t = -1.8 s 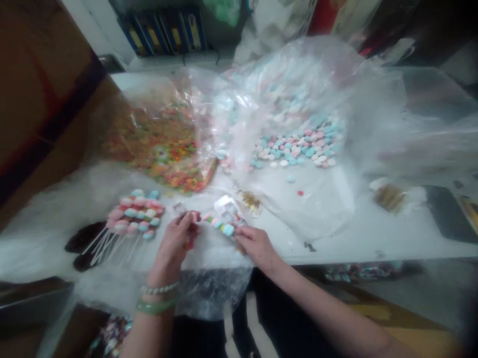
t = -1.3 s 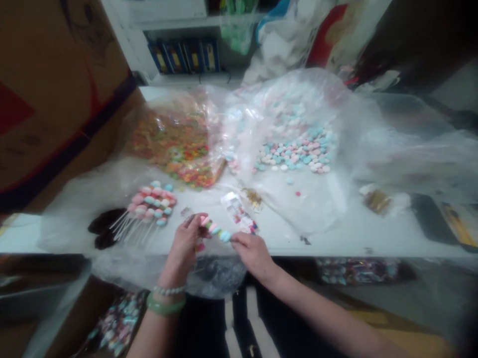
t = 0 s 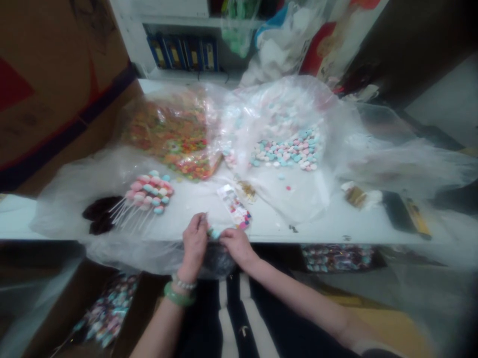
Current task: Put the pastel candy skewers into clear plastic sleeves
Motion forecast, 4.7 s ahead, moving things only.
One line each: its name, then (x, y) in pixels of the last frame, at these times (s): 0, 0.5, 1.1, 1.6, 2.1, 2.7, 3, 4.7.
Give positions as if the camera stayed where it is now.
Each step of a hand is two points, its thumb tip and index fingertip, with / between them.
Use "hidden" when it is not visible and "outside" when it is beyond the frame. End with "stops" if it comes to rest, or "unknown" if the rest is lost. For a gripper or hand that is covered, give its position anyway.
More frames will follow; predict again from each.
pastel candy skewer with blue bottom marshmallow: (212, 233) (209, 233) (217, 211) (220, 209) (228, 203) (226, 201) (223, 203) (213, 226)
clear printed plastic sleeve: (205, 227) (206, 240) (189, 231) (205, 230) (209, 225) (208, 226) (208, 223) (190, 223)
left hand: (206, 219)/(207, 218) (199, 220)/(204, 224) (179, 211)/(195, 204) (191, 214)/(207, 213) (218, 221)/(217, 220) (210, 218)/(210, 222) (217, 221)/(216, 221) (188, 216)/(187, 218)
right hand: (223, 243)/(219, 245) (219, 239)/(213, 242) (218, 229)/(218, 231) (221, 230)/(227, 231) (221, 230)/(226, 227) (220, 227)/(225, 226) (221, 224)/(224, 228) (235, 238)/(231, 241)

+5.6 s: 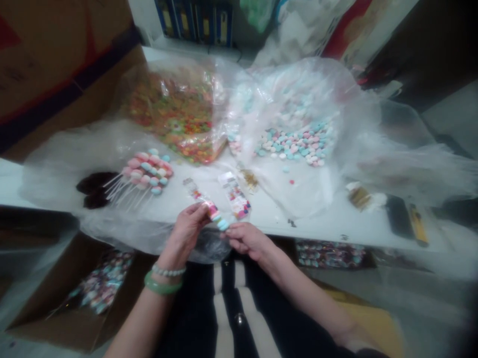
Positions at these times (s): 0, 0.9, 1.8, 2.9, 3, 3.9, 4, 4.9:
pastel candy skewer with blue bottom marshmallow: (214, 214) (211, 216) (210, 215) (202, 210) (203, 208) (197, 205) (200, 205) (224, 195)
clear printed plastic sleeve: (199, 198) (199, 201) (199, 199) (197, 206) (202, 207) (197, 205) (200, 205) (224, 195)
left hand: (209, 204)/(210, 207) (204, 206)/(207, 207) (200, 200)/(200, 197) (204, 196)/(204, 203) (212, 200)/(210, 205) unknown
right hand: (226, 233)/(224, 238) (219, 233)/(215, 237) (220, 234)/(217, 237) (222, 227)/(223, 231) (222, 223)/(221, 227) (217, 222)/(213, 217) (215, 217)/(214, 221) (245, 193)/(242, 193)

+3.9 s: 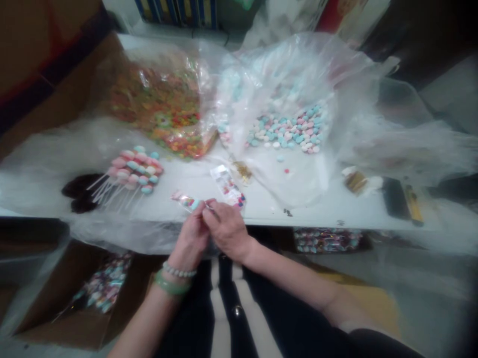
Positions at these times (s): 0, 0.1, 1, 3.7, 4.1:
pastel candy skewer with blue bottom marshmallow: (187, 202) (191, 203) (215, 190) hidden hidden
clear printed plastic sleeve: (187, 202) (191, 203) (215, 190) hidden hidden
right hand: (210, 218)/(205, 214) (207, 213)/(206, 217) (237, 186)/(234, 187) unknown

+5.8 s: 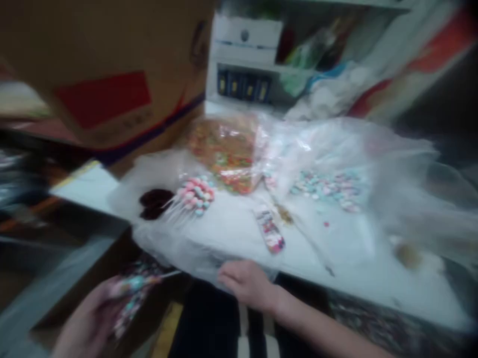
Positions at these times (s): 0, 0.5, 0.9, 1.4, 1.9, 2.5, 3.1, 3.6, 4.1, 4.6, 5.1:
clear printed plastic sleeve: hidden (268, 222) (275, 221) (257, 237) (220, 229) (180, 248) (186, 253) (194, 236) (229, 230) (235, 233) (238, 238)
pastel candy skewer with pink bottom marshmallow: hidden hidden hidden hidden hidden (188, 188) (182, 193) (212, 242) (245, 232) (249, 238) (249, 243)
right hand: (222, 274)/(226, 283) (276, 231)/(275, 226) (280, 230)/(280, 233) (260, 233)/(258, 236) (223, 228)/(227, 232) (175, 200)/(179, 201) (198, 223)/(202, 225) (243, 269)/(245, 273) (270, 263)/(273, 270) (272, 265)/(275, 272) (260, 254)/(256, 259)

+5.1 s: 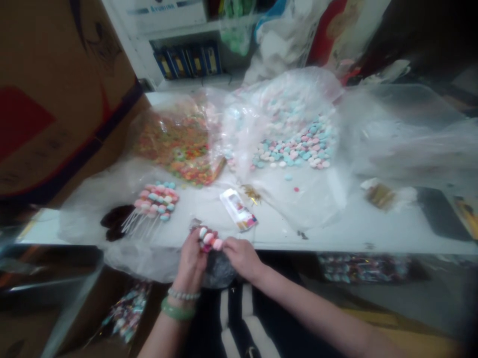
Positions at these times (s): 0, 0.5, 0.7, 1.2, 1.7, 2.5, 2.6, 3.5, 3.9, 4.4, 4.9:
clear printed plastic sleeve: (200, 237) (192, 232) (199, 233) (199, 243) (192, 235) (200, 233) (200, 233) (183, 229) (193, 227) stops
pastel candy skewer with pink bottom marshmallow: (211, 239) (220, 215) (216, 212) (202, 220) (206, 213) (208, 211) (208, 207) (209, 227) (210, 201) (203, 204) (207, 212)
left hand: (207, 228)/(204, 229) (180, 222)/(192, 218) (191, 222)/(204, 217) (185, 227)/(185, 228) (192, 226)/(194, 230) (204, 227)/(201, 227) (204, 225)/(201, 225) (181, 222)/(180, 225) (196, 222)/(196, 224) (204, 221)/(204, 229) (189, 225)/(190, 224)
right hand: (224, 245)/(221, 252) (225, 239)/(229, 237) (215, 235)/(221, 233) (209, 244)/(213, 240) (209, 232)/(214, 239) (209, 229)/(214, 236) (206, 231)/(214, 234) (224, 243)/(222, 248) (205, 229)/(210, 222) (205, 226)/(211, 225) (222, 224)/(220, 228)

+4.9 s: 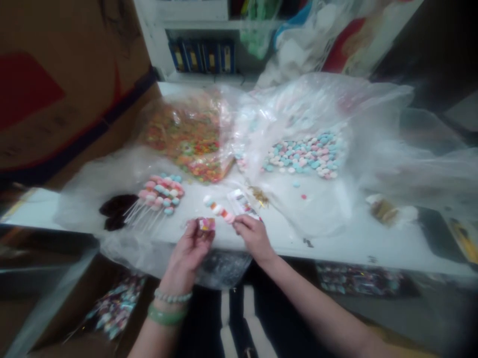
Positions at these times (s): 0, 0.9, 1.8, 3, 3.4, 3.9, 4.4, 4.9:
pastel candy skewer with pink bottom marshmallow: (219, 210) (218, 234) (215, 237) (213, 239) (213, 237) (213, 236) (212, 240) (214, 232)
left hand: (195, 222)/(197, 221) (204, 217)/(206, 218) (206, 225)/(209, 225) (201, 217)/(202, 216) (202, 218)/(206, 221) (201, 219)/(210, 222) (204, 221)/(209, 220) (199, 218)/(208, 221)
right hand: (233, 224)/(230, 227) (240, 245)/(231, 247) (233, 251)/(225, 256) (230, 256)/(226, 257) (228, 253)/(224, 252) (230, 251)/(230, 250) (224, 256)/(220, 256) (235, 243)/(229, 248)

